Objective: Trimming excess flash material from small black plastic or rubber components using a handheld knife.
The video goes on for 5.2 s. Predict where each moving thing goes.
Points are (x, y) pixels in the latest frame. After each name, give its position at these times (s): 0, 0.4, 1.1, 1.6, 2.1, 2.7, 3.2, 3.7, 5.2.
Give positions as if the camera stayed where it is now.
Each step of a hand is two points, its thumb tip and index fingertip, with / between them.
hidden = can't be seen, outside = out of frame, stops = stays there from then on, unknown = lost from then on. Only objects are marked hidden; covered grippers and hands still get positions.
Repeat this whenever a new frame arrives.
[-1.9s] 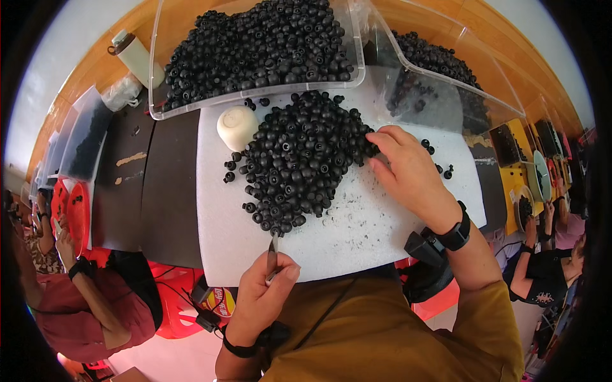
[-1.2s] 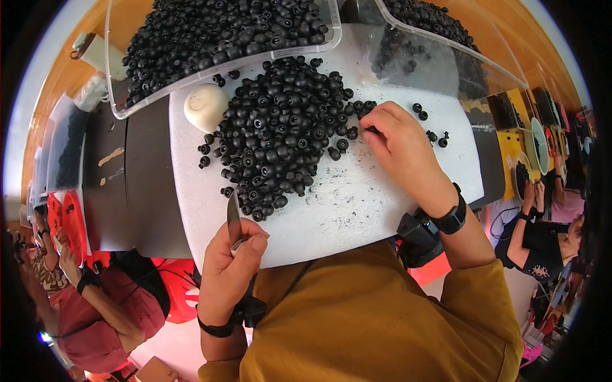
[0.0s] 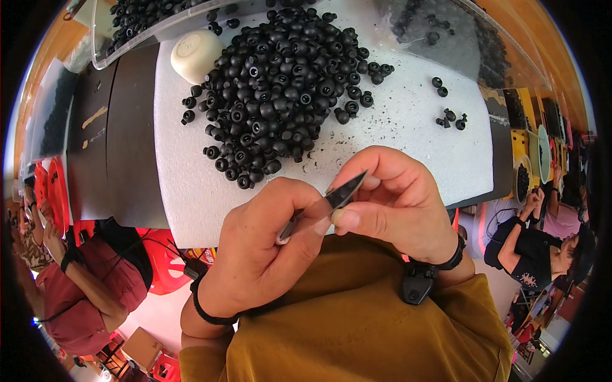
small metal knife: (330, 202) (347, 223) (301, 191) (313, 201) (290, 190) (355, 221) (356, 221) (355, 223) (303, 190)
small black rounded part: (338, 199) (343, 206) (361, 221) (342, 230) (426, 148) (359, 199) (361, 199) (358, 202) hidden
left hand: (313, 221)/(314, 212) (316, 227)/(314, 211) (301, 209)/(298, 205) (325, 235)/(320, 235) (307, 216)/(304, 215) (332, 220)/(317, 207) (318, 213)/(314, 211) (331, 218)/(316, 207) (309, 212)/(303, 211)
right hand: (344, 217)/(339, 186) (354, 236)/(352, 196) (369, 244)/(365, 208) (347, 248)/(345, 222) (423, 176)/(432, 134) (374, 219)/(359, 180) (374, 220)/(357, 187) (369, 223)/(362, 185) (427, 66)/(435, 39)

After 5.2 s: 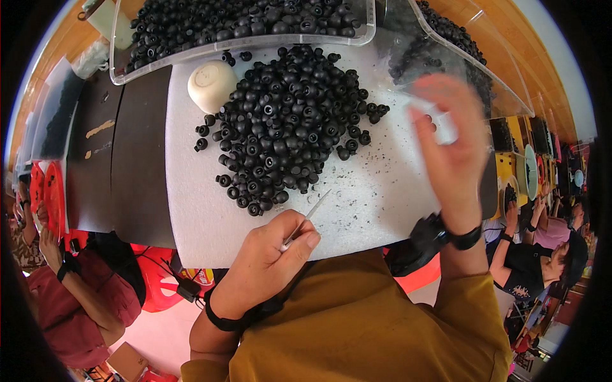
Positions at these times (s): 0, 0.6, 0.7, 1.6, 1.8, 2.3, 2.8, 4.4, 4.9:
small metal knife: (308, 218) (301, 214) (303, 211) (338, 251) (346, 251) (348, 250) (335, 222) (297, 209) (290, 214)
small black rounded part: hidden (349, 195) (339, 213) (338, 224) (340, 231) (344, 234) (358, 293) hidden hidden
left hand: (313, 237)/(307, 236) (314, 235)/(308, 236) (316, 234)/(310, 235) (321, 248)/(318, 238) (326, 248)/(316, 239) (329, 249)/(318, 238) (314, 238)/(308, 224) (314, 232)/(319, 241) (312, 235)/(317, 242)
right hand: (420, 110)/(428, 87) (350, 200)/(355, 180) (343, 218)/(349, 196) (345, 248)/(345, 211) (347, 256)/(347, 220) (347, 256)/(347, 226) (355, 295)/(357, 265) (419, 107)/(422, 90) (388, 136)/(388, 125)

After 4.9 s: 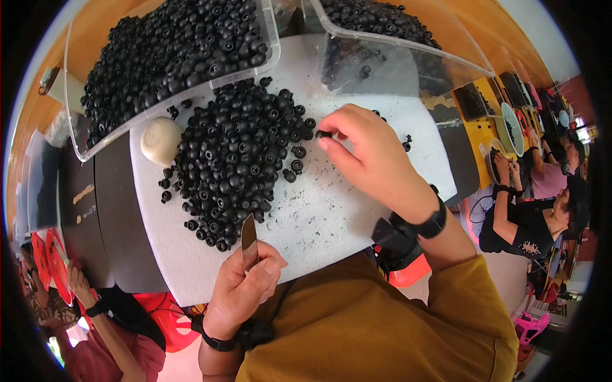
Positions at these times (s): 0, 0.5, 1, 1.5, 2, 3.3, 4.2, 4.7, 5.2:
small metal knife: (250, 244) (291, 250) (317, 267) (323, 267) (326, 255) (309, 250) (293, 256) (278, 257) (237, 245)
small black rounded part: (323, 135) (302, 247) (306, 255) (313, 258) (320, 249) (337, 265) (417, 121) hidden hidden
small black rounded part: (289, 176) (289, 176) (289, 176) (289, 176) (289, 176) (289, 176) (289, 176) (289, 176) (292, 233)
left hand: (273, 260)/(282, 264) (298, 262)/(295, 263) (300, 272)/(292, 263) (307, 269)/(292, 262) (313, 262)/(290, 262) (295, 266)/(284, 260) (303, 276)/(302, 280) (292, 277)/(291, 279) (265, 266)/(269, 267)
right hand: (329, 146)/(328, 135) (313, 262)/(301, 232) (319, 272)/(308, 247) (323, 273)/(311, 253) (330, 266)/(322, 245) (341, 287)/(338, 260) (411, 139)/(417, 107) (305, 180)/(298, 162) (301, 249)/(287, 228)

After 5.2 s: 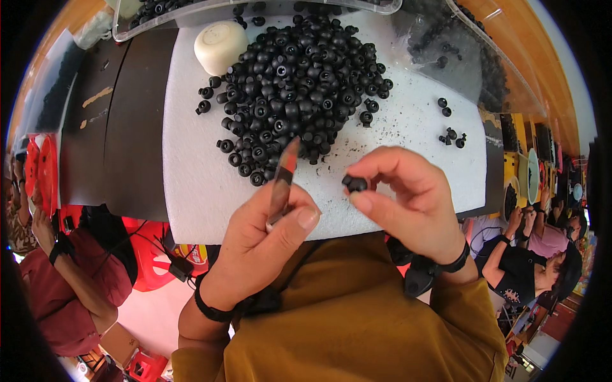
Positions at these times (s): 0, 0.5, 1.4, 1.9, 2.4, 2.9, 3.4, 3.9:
small metal knife: (283, 181) (310, 179) (368, 238) (366, 238) (347, 190) (362, 192) (355, 204) (360, 204)
small black rounded part: (356, 184) (354, 216) (375, 218) (373, 224) (396, 227) (387, 226) (387, 231) (378, 237)
left hand: (312, 215)/(312, 218) (331, 217)/(327, 218) (339, 240)/(341, 224) (345, 233)/(336, 220) (341, 209)/(330, 203) (374, 231)/(362, 234) (359, 230)/(354, 231) (353, 236)/(354, 239)
right hand: (359, 206)/(351, 178) (355, 234)/(347, 203) (373, 242)/(381, 206) (375, 245)/(375, 215) (399, 249)/(394, 216) (383, 243)/(383, 212) (379, 257)/(389, 220) (369, 259)/(382, 230)

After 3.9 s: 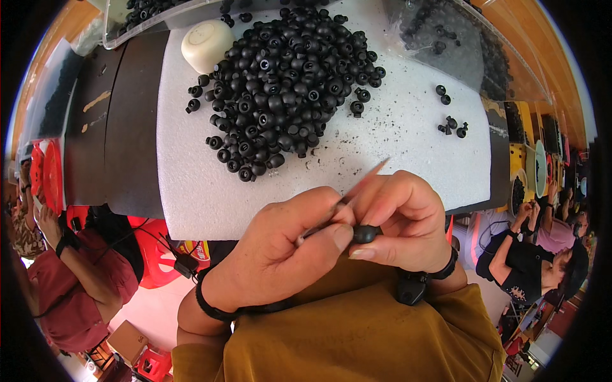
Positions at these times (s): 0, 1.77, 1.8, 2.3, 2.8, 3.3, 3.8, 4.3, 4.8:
small metal knife: (346, 199) (320, 195) (320, 195) (305, 186) (304, 196) (349, 233) (351, 235) (320, 214) (344, 183)
small black rounded part: (357, 108) (357, 108) (357, 108) (343, 151) (339, 211) (346, 211) (352, 219) (374, 227) (366, 222)
left hand: (339, 233)/(341, 236) (316, 216)/(313, 219) (316, 216)/(314, 218) (311, 210)/(310, 213) (312, 211)/(311, 208) (325, 230)/(321, 216) (329, 227)/(320, 215) (330, 216)/(328, 214) (351, 222)/(345, 227)
right hand: (357, 257)/(369, 226) (376, 120)/(375, 96) (373, 123)/(371, 100) (357, 163)/(352, 146) (348, 232)/(347, 202) (357, 234)/(352, 200) (356, 244)/(359, 212) (370, 251)/(382, 217) (361, 244)/(371, 213)

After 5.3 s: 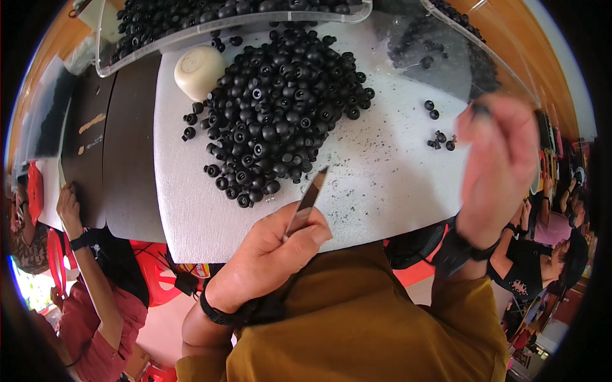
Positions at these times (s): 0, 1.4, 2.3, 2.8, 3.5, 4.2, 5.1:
small metal knife: (306, 203) (297, 197) (289, 191) (288, 193) (347, 240) (344, 215) (308, 207)
small black rounded part: (353, 113) (350, 157) (313, 220) (319, 226) (330, 230) (352, 248) hidden
left hand: (320, 232)/(325, 239) (315, 229)/(317, 237) (301, 226)/(311, 233) (303, 226)/(309, 234) (323, 248)/(312, 236) (319, 232)/(316, 224) (308, 229)/(303, 229)
right hand: (469, 128)/(483, 101) (356, 171)/(353, 150) (324, 236)/(318, 208) (331, 242)/(323, 215) (342, 250)/(339, 222) (355, 278)/(355, 247) (403, 97)/(407, 80)

